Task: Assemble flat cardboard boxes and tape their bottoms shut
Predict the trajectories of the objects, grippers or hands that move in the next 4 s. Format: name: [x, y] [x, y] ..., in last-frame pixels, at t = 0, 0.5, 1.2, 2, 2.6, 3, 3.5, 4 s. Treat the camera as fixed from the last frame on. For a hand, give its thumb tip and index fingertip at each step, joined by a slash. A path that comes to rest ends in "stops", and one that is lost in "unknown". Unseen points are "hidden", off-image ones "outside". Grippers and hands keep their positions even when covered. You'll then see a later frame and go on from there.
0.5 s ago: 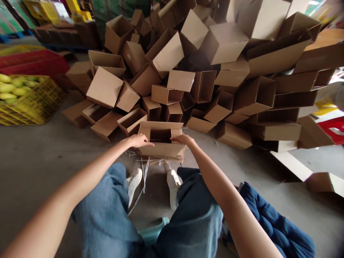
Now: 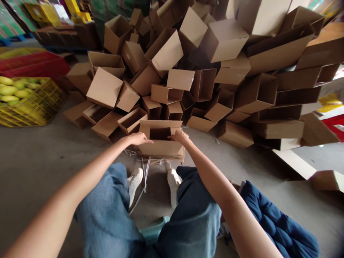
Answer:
left hand: [155, 143]/[143, 146] [155, 144]/[142, 145] [156, 141]/[145, 144] [146, 137]/[141, 134] [142, 140]/[135, 141] stops

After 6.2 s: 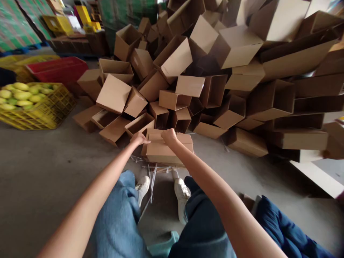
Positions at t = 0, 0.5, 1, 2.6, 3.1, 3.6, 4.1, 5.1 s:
blue and orange tape dispenser: hidden hidden [209, 210] [166, 135] stops
right hand: [167, 137]/[164, 138] [170, 147]/[165, 137] [172, 139]/[174, 137] [169, 126]/[174, 133] [172, 129]/[177, 134] stops

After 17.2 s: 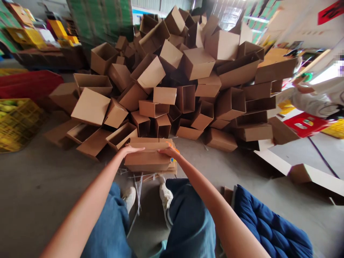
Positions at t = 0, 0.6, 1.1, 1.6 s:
left hand: [144, 149]/[130, 145] [145, 152]/[127, 145] [142, 155]/[128, 144] [142, 156]/[129, 144]

